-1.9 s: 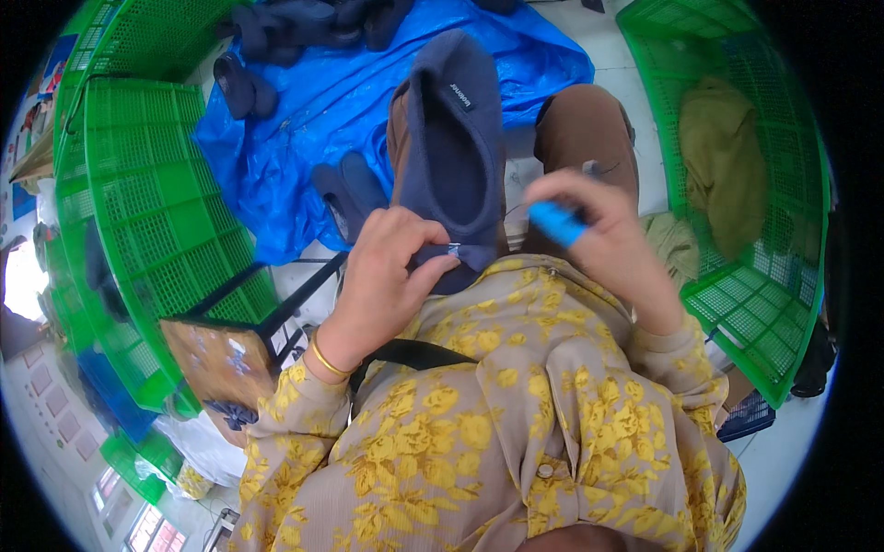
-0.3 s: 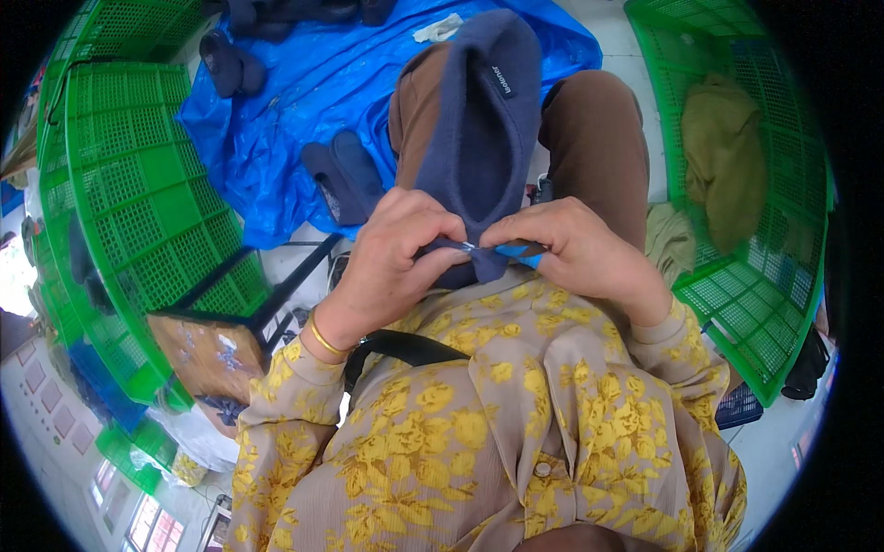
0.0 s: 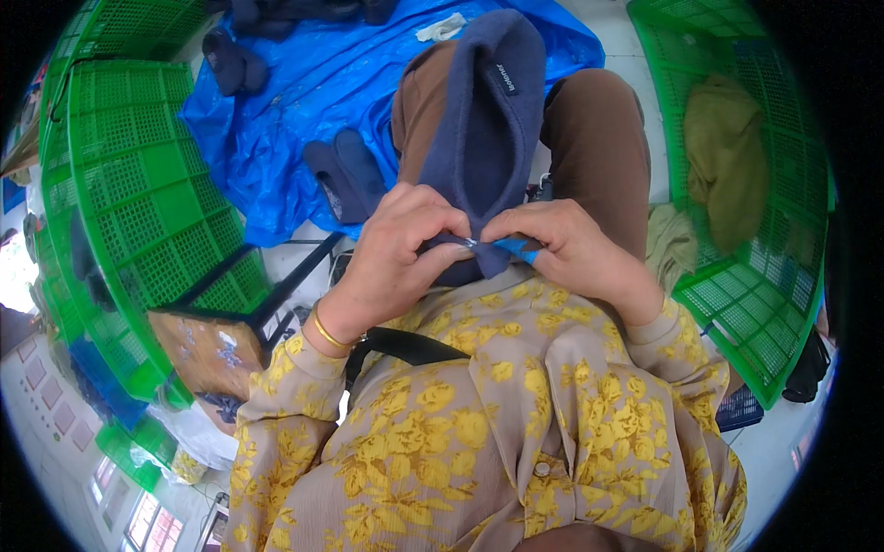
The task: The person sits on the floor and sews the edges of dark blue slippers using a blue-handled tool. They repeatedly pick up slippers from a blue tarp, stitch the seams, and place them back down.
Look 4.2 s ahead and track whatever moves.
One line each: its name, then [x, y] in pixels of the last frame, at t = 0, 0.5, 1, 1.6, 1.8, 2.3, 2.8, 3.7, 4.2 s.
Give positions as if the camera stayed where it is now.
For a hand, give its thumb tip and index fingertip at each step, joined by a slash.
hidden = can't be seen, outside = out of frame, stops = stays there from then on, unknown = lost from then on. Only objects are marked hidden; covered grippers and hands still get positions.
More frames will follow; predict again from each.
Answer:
black thread snips: [529, 241] [528, 247] [524, 245] [523, 231] [522, 227] [530, 223] [559, 239] [502, 224] [518, 227]
sewing needle: [475, 243] [474, 241] [473, 242] [478, 242] [472, 249] [485, 237] [498, 224] [476, 227] [474, 225]
left hand: [462, 252]/[460, 233] [460, 249]/[460, 235] [459, 247]/[460, 232] [463, 245]/[468, 230] [464, 242]/[469, 225] [461, 230]/[462, 215] [457, 244]/[454, 232] [455, 240]/[454, 231] [449, 243]/[453, 231]
right hand: [527, 246]/[485, 235] [540, 251]/[487, 236] [525, 247]/[486, 235] [513, 248]/[491, 223] [515, 246]/[492, 223] [489, 252]/[477, 252] [522, 239]/[516, 232] [499, 237]/[488, 224] [515, 234]/[485, 221]

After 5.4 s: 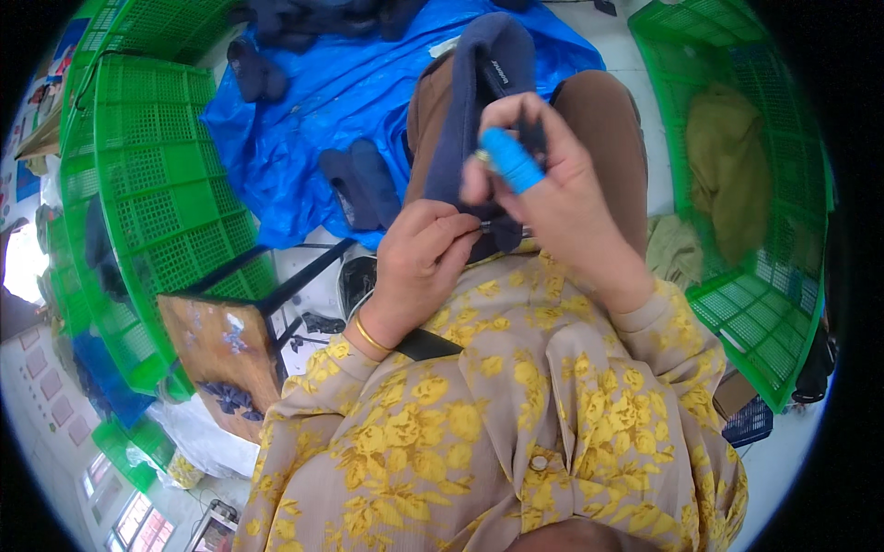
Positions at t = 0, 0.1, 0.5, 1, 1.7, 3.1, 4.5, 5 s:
dark blue slipper with bow: [460, 131] [478, 129] [482, 130] [479, 131] [476, 129] [475, 120] [474, 123] [464, 124]
black thread snips: [533, 141] [588, 130] [548, 230] [540, 236] [514, 249] [500, 223] [484, 200] [541, 143]
left hand: [468, 239]/[469, 226] [467, 236]/[466, 223] [465, 231]/[463, 218] [464, 233]/[462, 219] [456, 239]/[458, 226] [464, 239]/[467, 228] [460, 249]/[465, 235] [445, 223]/[454, 207]
right hand: [485, 158]/[482, 144] [534, 140]/[528, 128] [532, 249]/[511, 225] [529, 254]/[506, 229] [511, 257]/[506, 237] [494, 234]/[494, 204] [484, 216]/[466, 200] [494, 142]/[486, 142]

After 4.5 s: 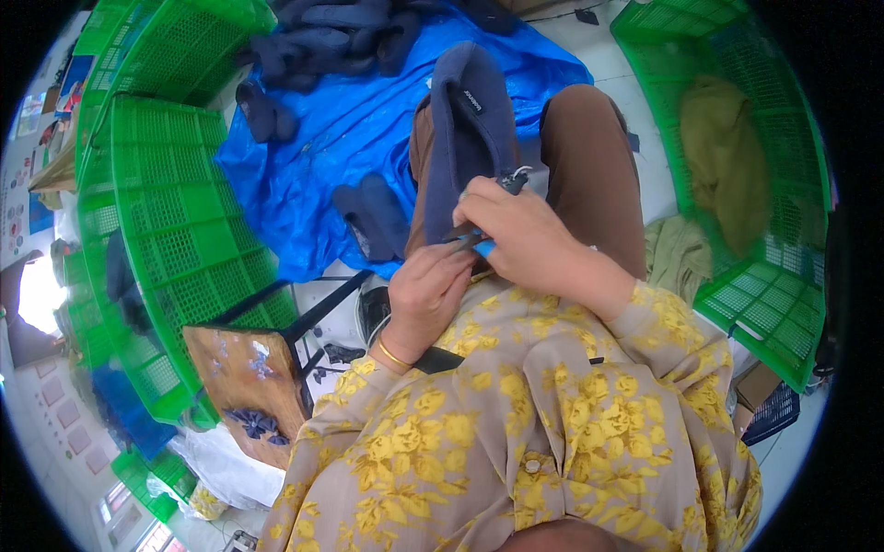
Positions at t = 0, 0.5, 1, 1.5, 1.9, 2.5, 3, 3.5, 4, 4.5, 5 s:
dark blue slipper with bow: [468, 150] [459, 152] [476, 176] [486, 220] [487, 215] [484, 221] [515, 214] [521, 226] [520, 228] [542, 223] [532, 222]
black thread snips: [483, 221] [523, 162] [624, 156] [605, 227] [590, 218] [574, 209] [576, 221] [577, 232] [583, 250] [592, 232] [602, 212]
left hand: [466, 269]/[469, 256] [450, 246]/[457, 230] [484, 198]/[473, 193] [509, 159]/[502, 150] [503, 154]/[498, 132] [512, 164]/[505, 163] [524, 144]/[524, 146] [558, 158]/[549, 165] [547, 156]/[541, 157] [551, 179]/[545, 155] [536, 159]/[531, 157]
right hand: [485, 236]/[467, 223] [481, 167]/[474, 167] [572, 154]/[565, 150] [577, 228]/[571, 225] [693, 276]/[693, 274] [558, 231]/[554, 192] [579, 167]/[567, 157] [564, 251]/[569, 244] [569, 269]/[567, 253] [638, 238]/[633, 222] [580, 211]/[572, 204]

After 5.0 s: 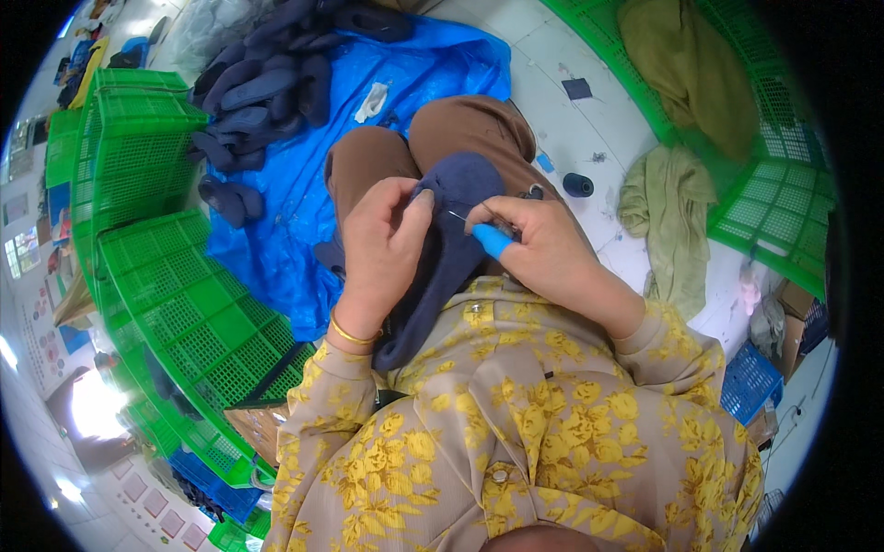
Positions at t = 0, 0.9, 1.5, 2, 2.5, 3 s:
black thread snips: [514, 221] [507, 220] [506, 216] [512, 212] [521, 204] [520, 205]
left hand: [422, 196]/[422, 192] [430, 204]/[429, 199] [429, 203]/[432, 199] [428, 201]/[439, 201] [428, 200]/[439, 203] unknown
right hand: [485, 232]/[476, 226] [488, 233]/[470, 223] [491, 232]/[468, 224] [491, 232]/[468, 217] [492, 233]/[472, 219] [483, 233]/[474, 207]

